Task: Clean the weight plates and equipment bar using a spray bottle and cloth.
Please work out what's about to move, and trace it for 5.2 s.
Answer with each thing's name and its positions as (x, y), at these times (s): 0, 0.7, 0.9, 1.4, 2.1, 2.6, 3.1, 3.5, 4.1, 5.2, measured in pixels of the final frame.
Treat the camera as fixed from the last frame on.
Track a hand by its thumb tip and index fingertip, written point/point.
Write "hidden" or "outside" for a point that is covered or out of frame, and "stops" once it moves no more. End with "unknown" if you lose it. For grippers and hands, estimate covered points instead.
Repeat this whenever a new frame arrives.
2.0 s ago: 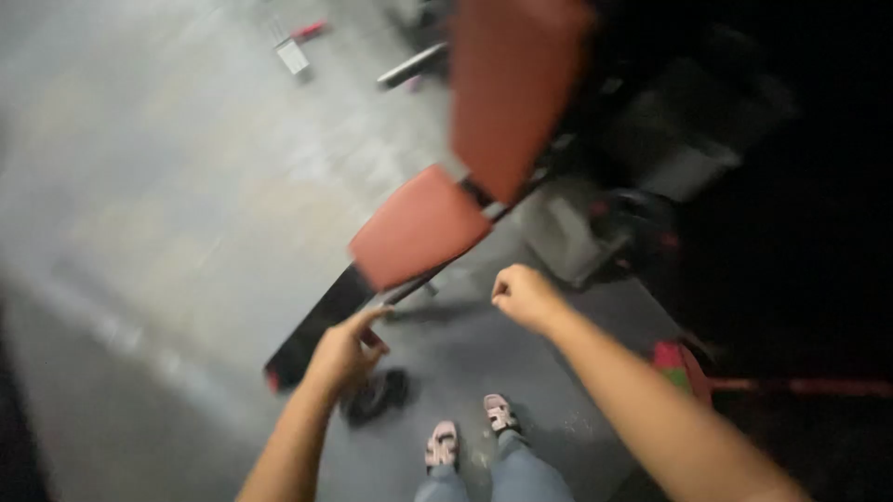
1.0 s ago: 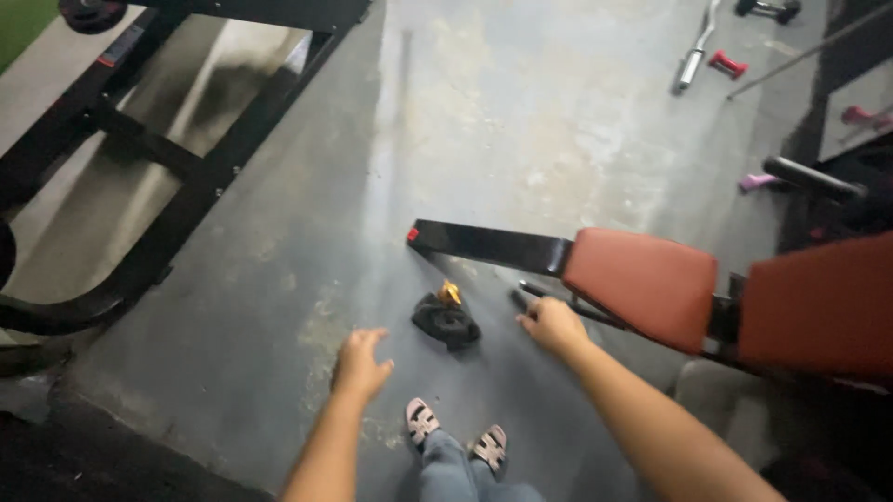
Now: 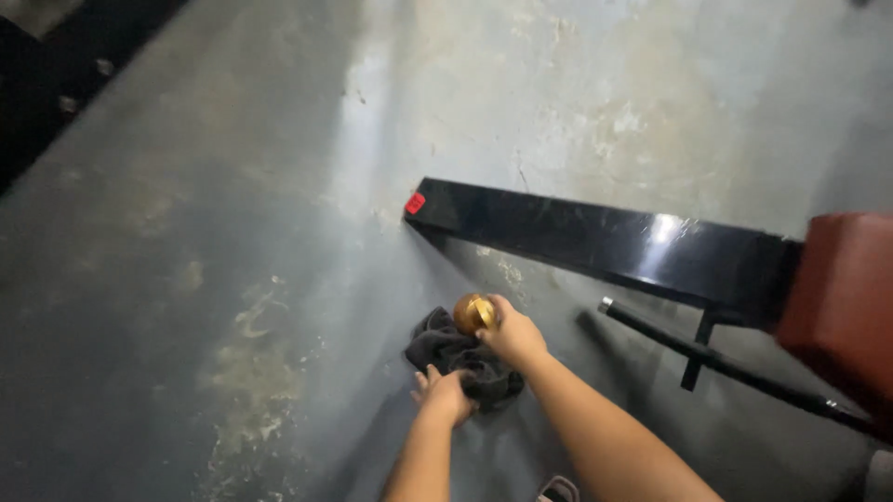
amber spray bottle: (474, 314) (511, 306) (682, 286) hidden hidden hidden hidden hidden hidden hidden
dark gray cloth: (460, 360) (432, 306) (441, 281) (532, 341) hidden hidden hidden outside outside outside
left hand: (478, 406)/(469, 373) (456, 355)/(445, 306) (526, 351)/(476, 202) unknown
right hand: (478, 332)/(490, 295) (542, 301)/(509, 268) (703, 224)/(614, 152) unknown

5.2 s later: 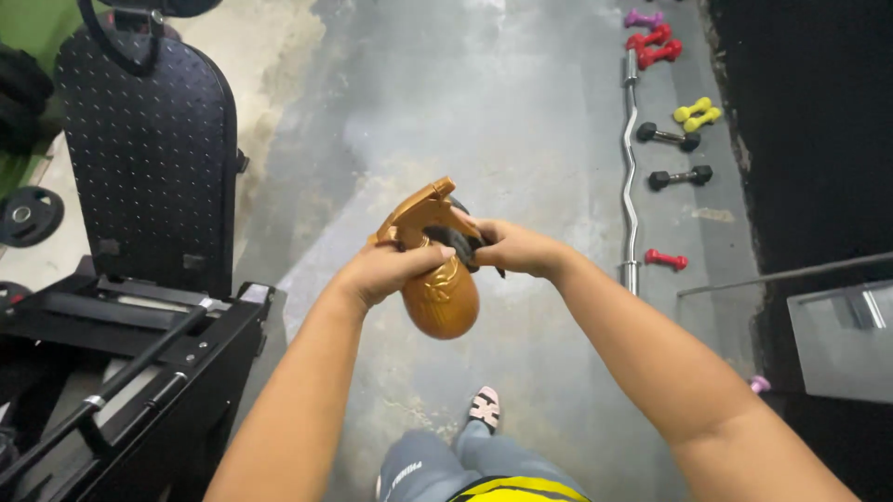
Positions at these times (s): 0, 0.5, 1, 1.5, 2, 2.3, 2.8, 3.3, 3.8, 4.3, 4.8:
amber spray bottle: (434, 272) (462, 145) outside outside outside outside outside outside outside outside outside
dark gray cloth: (463, 244) (515, 187) (555, 39) outside outside outside outside outside outside outside outside
left hand: (443, 254)/(451, 196) (475, 129)/(483, 78) outside outside outside outside outside outside outside outside outside
right hand: (469, 256)/(454, 252) (528, 156)/(529, 158) (592, 24)/(568, 25) outside outside outside outside outside outside outside outside

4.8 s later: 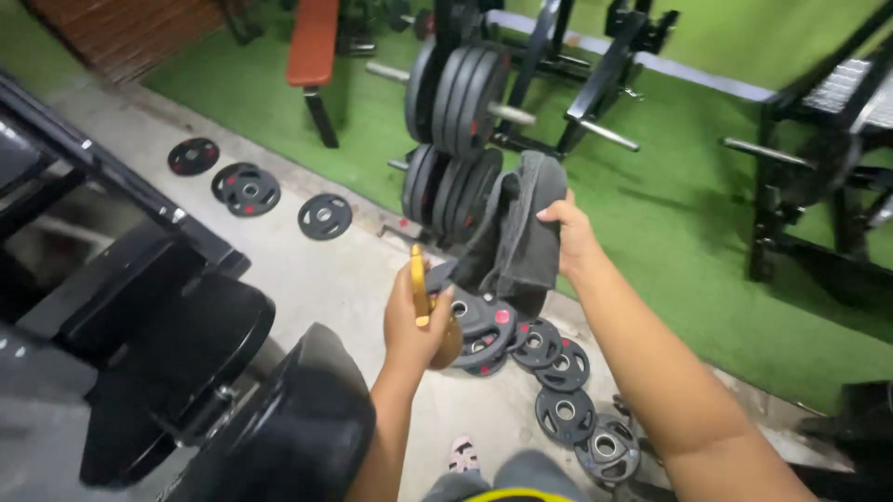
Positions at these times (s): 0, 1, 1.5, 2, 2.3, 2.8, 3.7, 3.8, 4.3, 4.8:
amber spray bottle: (435, 318) (425, 186) (369, 184) (382, 136) (446, 108) (520, 55) (501, 11) (481, 4) outside outside
dark gray cloth: (519, 233) (512, 104) (514, 124) outside outside outside outside outside outside outside
left hand: (449, 292)/(423, 260) (438, 162)/(420, 145) (386, 166)/(373, 150) (400, 120)/(392, 104) (458, 87)/(441, 69) (529, 33)/(508, 17) outside outside outside outside
right hand: (546, 201)/(538, 177) (529, 75)/(525, 64) (525, 106)/(535, 92) (535, 1)/outside outside outside outside outside outside outside

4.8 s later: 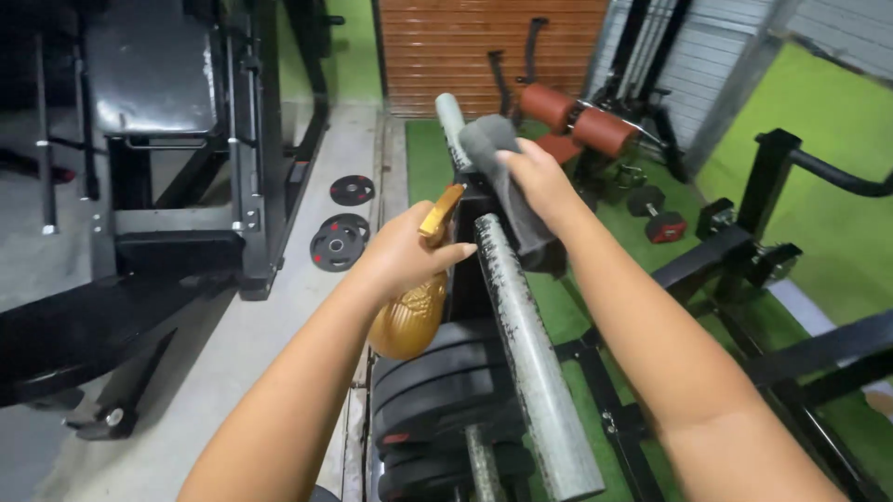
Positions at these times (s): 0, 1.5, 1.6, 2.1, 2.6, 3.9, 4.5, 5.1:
amber spray bottle: (412, 293) (418, 415) (409, 431) outside outside outside outside outside
dark gray cloth: (509, 188) (511, 225) (533, 321) (509, 293) (554, 440) (607, 413) (573, 499) (545, 436)
left hand: (470, 253)/(437, 233) (443, 352)/(406, 309) (437, 365)/(404, 323) (389, 493)/(356, 427) (427, 495)/(390, 424) outside outside/(417, 499) outside/(438, 497)
right hand: (501, 156)/(490, 146) (572, 289)/(540, 248) (623, 382)/(571, 345) (484, 295)/(466, 259) (538, 417)/(518, 362) (593, 413)/(611, 330) outside/(567, 481) (553, 417)/(547, 370)

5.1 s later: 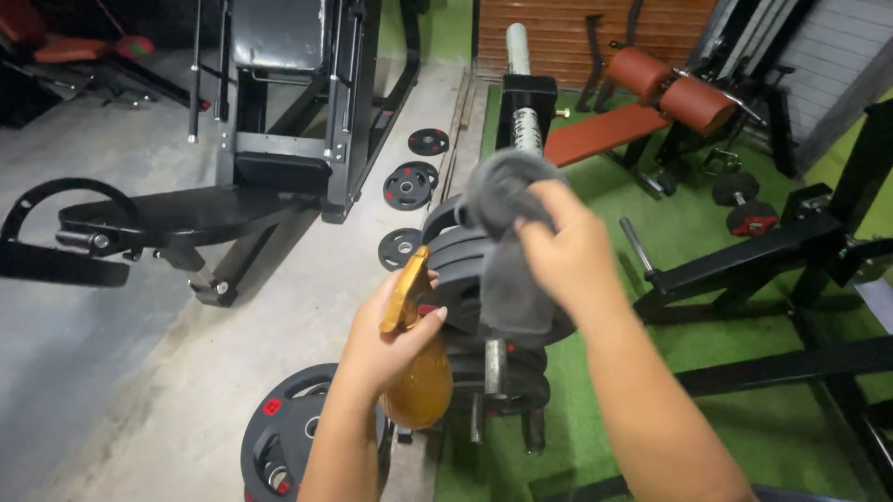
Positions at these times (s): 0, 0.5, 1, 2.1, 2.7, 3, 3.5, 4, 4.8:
amber spray bottle: (416, 358) (450, 341) (502, 325) (471, 202) (480, 179) (480, 190) (473, 210) (475, 233) (473, 249)
dark gray cloth: (511, 240) (521, 236) (536, 217) (538, 86) (530, 82) (509, 80) (569, 123) (552, 157) (559, 158)
left hand: (441, 314)/(429, 273) (471, 287)/(460, 237) (493, 289)/(473, 249) (493, 162)/(476, 131) (506, 145)/(495, 116) (504, 157)/(489, 125) (494, 175)/(482, 150) (498, 201)/(487, 173) (497, 241)/(484, 219)
right hand: (518, 225)/(520, 191) (520, 209)/(513, 177) (549, 217)/(541, 189) (487, 101)/(481, 95) (548, 94)/(547, 75) (508, 84)/(500, 72) (579, 119)/(565, 110) (542, 165)/(537, 167) (528, 193)/(521, 175)

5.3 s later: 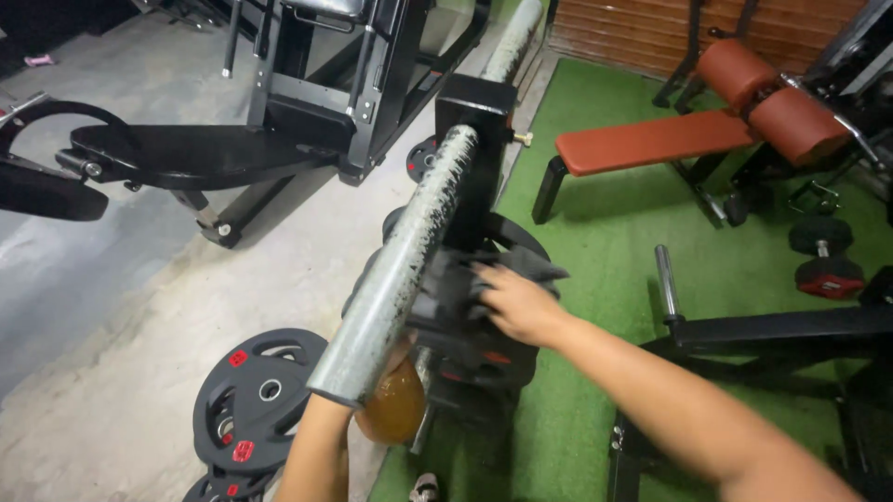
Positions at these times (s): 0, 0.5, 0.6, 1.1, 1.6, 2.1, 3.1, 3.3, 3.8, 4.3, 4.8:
amber spray bottle: (391, 390) (413, 400) (397, 397) (403, 392) (357, 427) (264, 375) (234, 316) (247, 313) (224, 314) (234, 318) (241, 322)
dark gray cloth: (481, 286) (477, 289) (480, 295) (555, 351) (476, 308) (376, 282) (398, 264) (410, 262) (364, 298) (351, 267) (352, 295)
left hand: (406, 334)/(399, 309) (430, 360)/(412, 309) (417, 362)/(407, 317) (437, 347)/(422, 329) (386, 369)/(367, 342) (289, 331)/(285, 298) (260, 288)/(267, 257) (274, 288)/(280, 259) (246, 292)/(252, 261) (253, 293)/(258, 267) (259, 306)/(260, 277)
right hand: (493, 316)/(488, 301) (420, 304)/(417, 283) (438, 315)/(432, 292) (553, 361)/(555, 338) (407, 316)/(414, 297) (357, 306)/(362, 300) (358, 260)/(368, 261) (387, 265)/(402, 258) (327, 329)/(340, 312) (329, 293)/(336, 290) (320, 331)/(332, 313)

